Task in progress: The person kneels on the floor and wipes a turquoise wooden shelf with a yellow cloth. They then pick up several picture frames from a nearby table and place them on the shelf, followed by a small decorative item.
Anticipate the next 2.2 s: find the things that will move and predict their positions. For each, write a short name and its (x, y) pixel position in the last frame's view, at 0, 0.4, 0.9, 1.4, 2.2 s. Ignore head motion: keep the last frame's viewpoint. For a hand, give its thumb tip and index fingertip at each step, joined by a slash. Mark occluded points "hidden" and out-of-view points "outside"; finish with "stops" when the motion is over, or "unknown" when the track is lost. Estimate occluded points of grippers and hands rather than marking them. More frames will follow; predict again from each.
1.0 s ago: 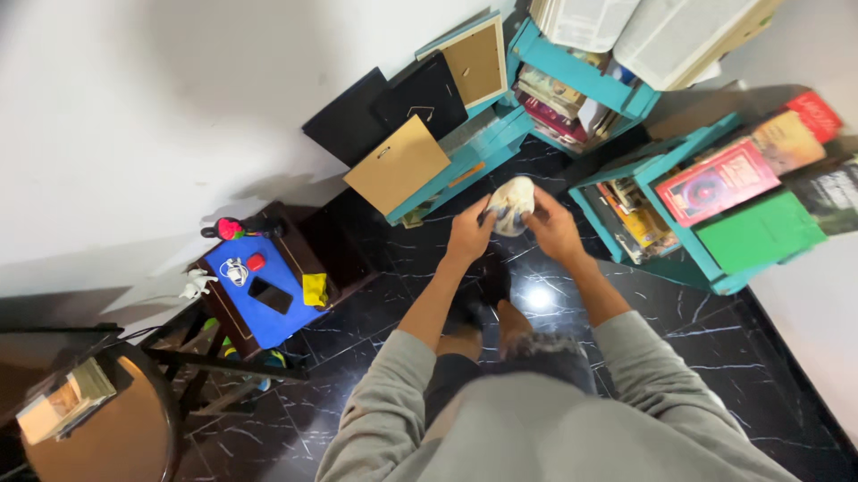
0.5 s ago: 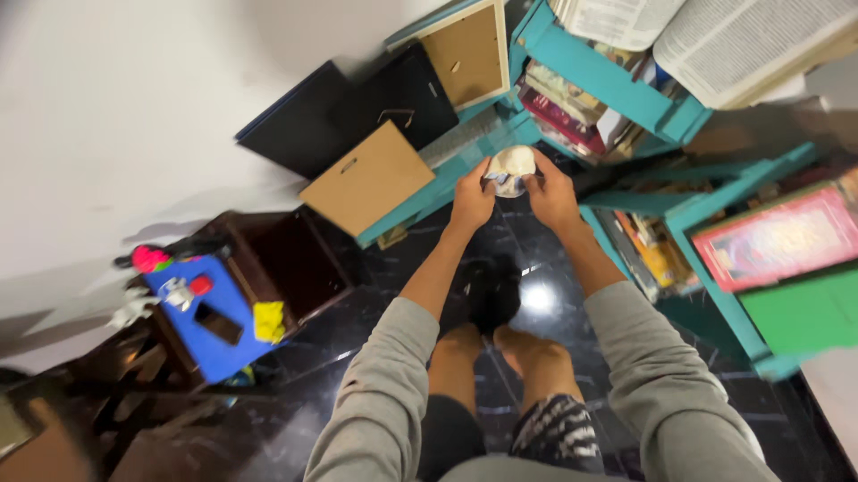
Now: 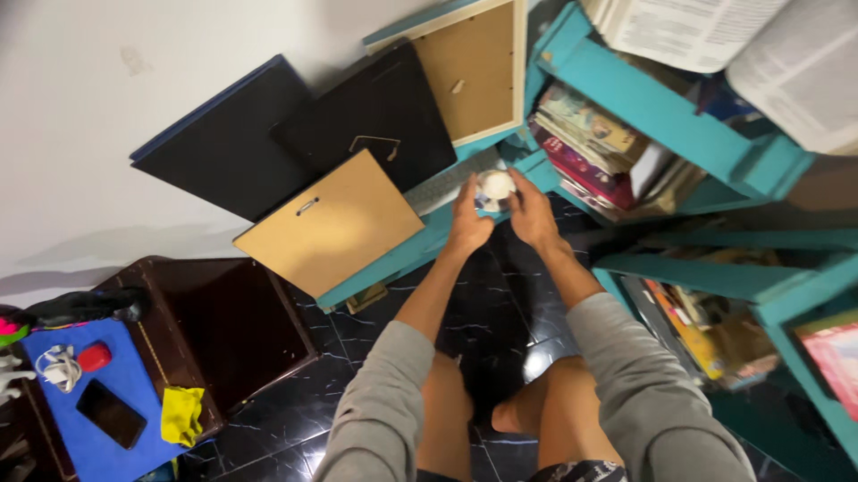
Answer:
left hand: (488, 216)/(474, 174) (490, 230)/(467, 187) (506, 261)/(501, 206) (511, 473)/(512, 424) outside
right hand: (510, 192)/(509, 167) (515, 207)/(530, 171) (558, 254)/(601, 163) outside/(614, 429) outside/(643, 480)

